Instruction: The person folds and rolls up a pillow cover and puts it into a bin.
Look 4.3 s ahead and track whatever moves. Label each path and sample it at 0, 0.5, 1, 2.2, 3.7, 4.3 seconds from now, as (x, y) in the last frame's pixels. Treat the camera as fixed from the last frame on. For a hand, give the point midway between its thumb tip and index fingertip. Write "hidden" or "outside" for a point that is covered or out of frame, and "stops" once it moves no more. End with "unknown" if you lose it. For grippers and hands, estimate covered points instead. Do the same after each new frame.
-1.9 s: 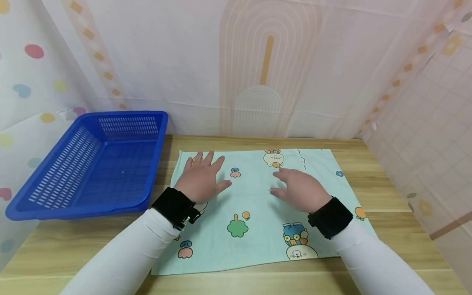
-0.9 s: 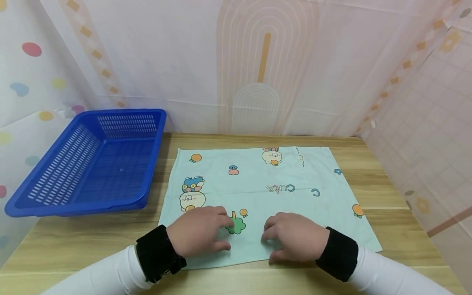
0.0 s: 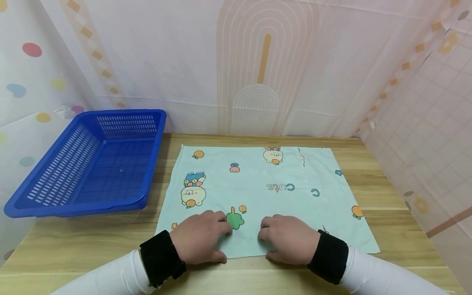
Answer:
light green cartoon-print pillow cover: (261, 199) (261, 197) (261, 196) (262, 193) (264, 188) (262, 187)
left hand: (219, 246) (220, 244) (215, 238) (188, 238) (154, 221) (154, 212)
right hand: (253, 248) (253, 242) (251, 239) (286, 235) (350, 223) (351, 217)

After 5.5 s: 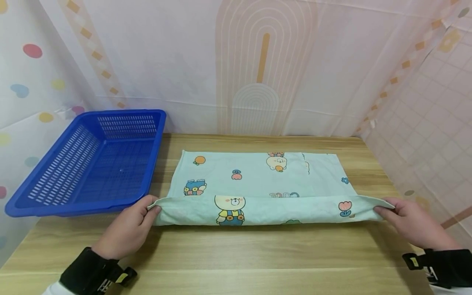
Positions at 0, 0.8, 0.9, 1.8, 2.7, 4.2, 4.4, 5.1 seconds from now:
light green cartoon-print pillow cover: (263, 191) (267, 197) (267, 200) (272, 198) (274, 194) (271, 199) stops
left hand: (153, 205) (154, 195) (154, 195) (162, 181) (170, 170) (174, 171) (173, 172) (174, 176)
right hand: (364, 211) (368, 195) (369, 195) (365, 177) (358, 170) (345, 180) (347, 179) (346, 188)

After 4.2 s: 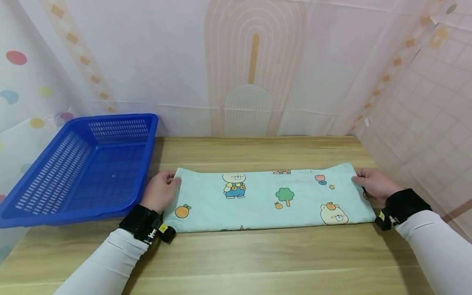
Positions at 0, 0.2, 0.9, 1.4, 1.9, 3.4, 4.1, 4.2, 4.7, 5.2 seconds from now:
left hand: (169, 175) (167, 175) (169, 180) (169, 182) (170, 181) (168, 184) (166, 181) (165, 179) (163, 176) (196, 190)
right hand: (338, 178) (341, 177) (340, 186) (341, 187) (342, 187) (344, 188) (344, 189) (345, 190) (345, 190) (297, 198)

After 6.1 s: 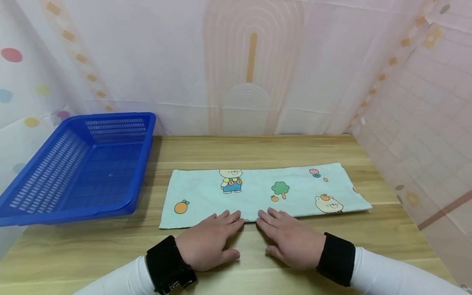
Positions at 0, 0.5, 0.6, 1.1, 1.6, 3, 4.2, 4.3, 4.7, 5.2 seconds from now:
light green cartoon-print pillow cover: (263, 193) (261, 194) (261, 194) (260, 194) (256, 190) (251, 186) (251, 184) stops
left hand: (232, 237) (228, 232) (227, 231) (224, 229) (218, 222) (213, 215) unknown
right hand: (250, 233) (267, 215) (271, 214) (275, 217) (299, 205) (312, 201) (325, 201) (323, 201) (324, 203) (319, 193)

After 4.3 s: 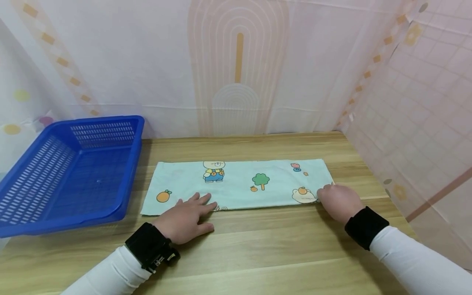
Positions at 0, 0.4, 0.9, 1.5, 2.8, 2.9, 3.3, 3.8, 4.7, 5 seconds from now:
right hand: (315, 198) (316, 200) (311, 190) (241, 216) (253, 212) (255, 211) unknown

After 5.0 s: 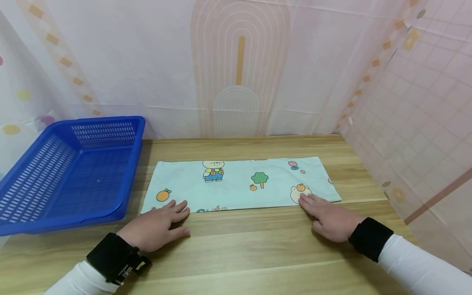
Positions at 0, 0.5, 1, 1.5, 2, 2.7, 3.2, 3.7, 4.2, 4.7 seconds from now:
right hand: (293, 208) (300, 208) (300, 208) (303, 206) (311, 203) (311, 203) (311, 202) (311, 198) stops

